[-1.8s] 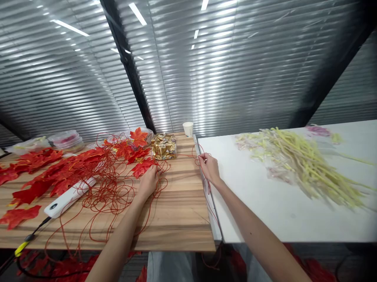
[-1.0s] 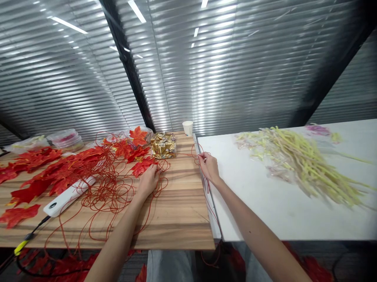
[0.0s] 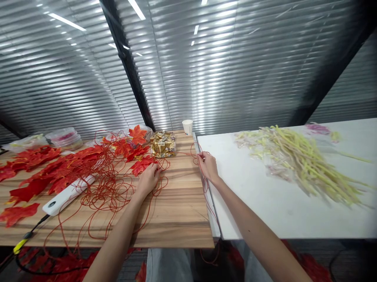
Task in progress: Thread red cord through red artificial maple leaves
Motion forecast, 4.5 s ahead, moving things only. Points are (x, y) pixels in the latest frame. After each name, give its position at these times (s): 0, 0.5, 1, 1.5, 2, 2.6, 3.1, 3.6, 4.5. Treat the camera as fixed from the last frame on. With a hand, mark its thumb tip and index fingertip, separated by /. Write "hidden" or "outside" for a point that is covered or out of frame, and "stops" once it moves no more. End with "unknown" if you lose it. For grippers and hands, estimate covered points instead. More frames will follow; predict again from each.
long red cord: (201, 160) (201, 159) (204, 157) (208, 155) (208, 154) (210, 153) (215, 154) (224, 153) (216, 156)
left hand: (160, 170)/(161, 171) (157, 169)/(158, 172) (156, 169)/(158, 170) (159, 171)/(161, 169) (156, 171)/(157, 171) (146, 170)/(148, 162) (148, 168)/(147, 170) (145, 166)/(143, 169) (138, 162)/(137, 174)
right hand: (198, 156)/(196, 157) (199, 155)/(196, 156) (206, 150)/(202, 153) (211, 147)/(208, 146) (209, 148)/(209, 143) (212, 146)/(212, 142) (219, 146)/(220, 143) (232, 144)/(232, 145) (219, 149)/(222, 143)

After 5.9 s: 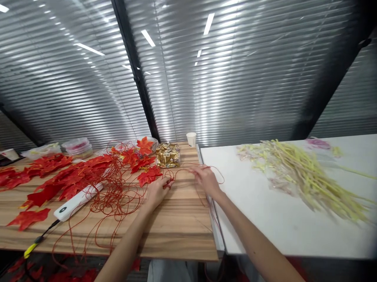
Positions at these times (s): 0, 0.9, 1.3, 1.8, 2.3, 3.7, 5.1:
long red cord: (191, 171) (182, 182) (181, 183) (182, 185) (181, 185) (211, 165) (227, 180)
left hand: (172, 183)/(172, 181) (177, 184)/(176, 191) (176, 181)/(177, 186) (168, 186)/(172, 184) (167, 184)/(170, 184) (143, 166)/(149, 157) (129, 175)/(123, 189)
right hand: (196, 173)/(189, 169) (181, 186)/(180, 183) (181, 185)/(182, 187) (182, 185)/(180, 191) (183, 186)/(184, 194) (217, 157)/(214, 153) (264, 188)/(255, 183)

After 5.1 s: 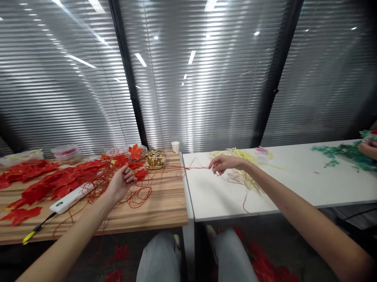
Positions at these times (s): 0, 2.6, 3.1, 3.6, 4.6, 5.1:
long red cord: (193, 167) hidden outside (136, 245) (182, 182) (191, 181)

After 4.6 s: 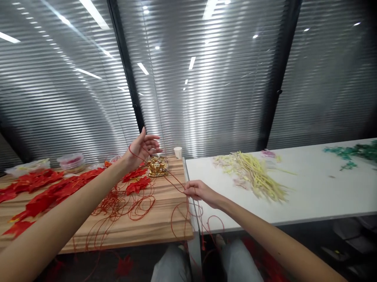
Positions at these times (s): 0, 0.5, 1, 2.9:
long red cord: (184, 192) (195, 190) (227, 180) (201, 182)
left hand: (146, 128)/(160, 140) (134, 146)/(143, 153) (119, 148)/(129, 153) (75, 261)/(98, 247)
right hand: (184, 192)/(187, 194) (196, 174)/(195, 183) unknown

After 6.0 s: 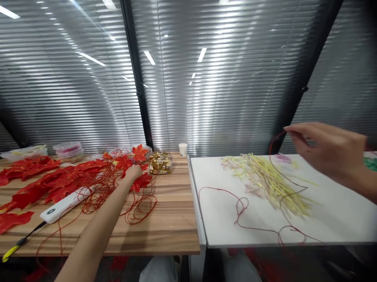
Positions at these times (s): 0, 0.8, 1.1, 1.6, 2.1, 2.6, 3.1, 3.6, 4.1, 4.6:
long red cord: (259, 223) (210, 196) (215, 199) (213, 199) (215, 201) (217, 199) (217, 202) (217, 206) stops
bunch of red maple leaves: hidden (143, 175) (131, 126) (125, 101) (167, 183) (177, 178) (178, 176) (179, 182) (178, 184) (180, 186)
right hand: (295, 132)/(283, 129) (190, 177)/(193, 168) (192, 179)/(190, 179) (191, 180)/(189, 179) (192, 179)/(191, 179) (192, 177)/(191, 177) (193, 179)/(190, 177) (191, 178)/(191, 175) (187, 182)/(186, 180) (190, 179)/(189, 179)

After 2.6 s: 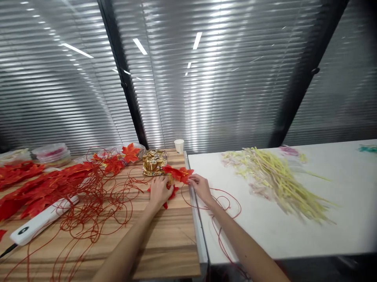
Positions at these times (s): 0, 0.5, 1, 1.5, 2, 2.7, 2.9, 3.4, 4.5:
long red cord: (218, 204) (218, 208) (218, 214) (217, 215) (218, 216) stops
bunch of red maple leaves: (173, 180) (173, 178) (174, 186) (173, 188) (175, 190) (177, 193) (178, 195) stops
left hand: (172, 184)/(170, 183) (166, 175)/(168, 174) (178, 178)/(179, 180) (182, 183)/(181, 182) (180, 183)/(178, 182) (184, 187)/(183, 185) stops
right hand: (189, 179)/(187, 179) (189, 181)/(186, 179) (187, 182)/(187, 178) (183, 187)/(182, 183) (186, 183)/(186, 182) (192, 176)/(192, 180) (190, 178)/(190, 182) (187, 180)/(187, 184) (185, 183)/(186, 187)

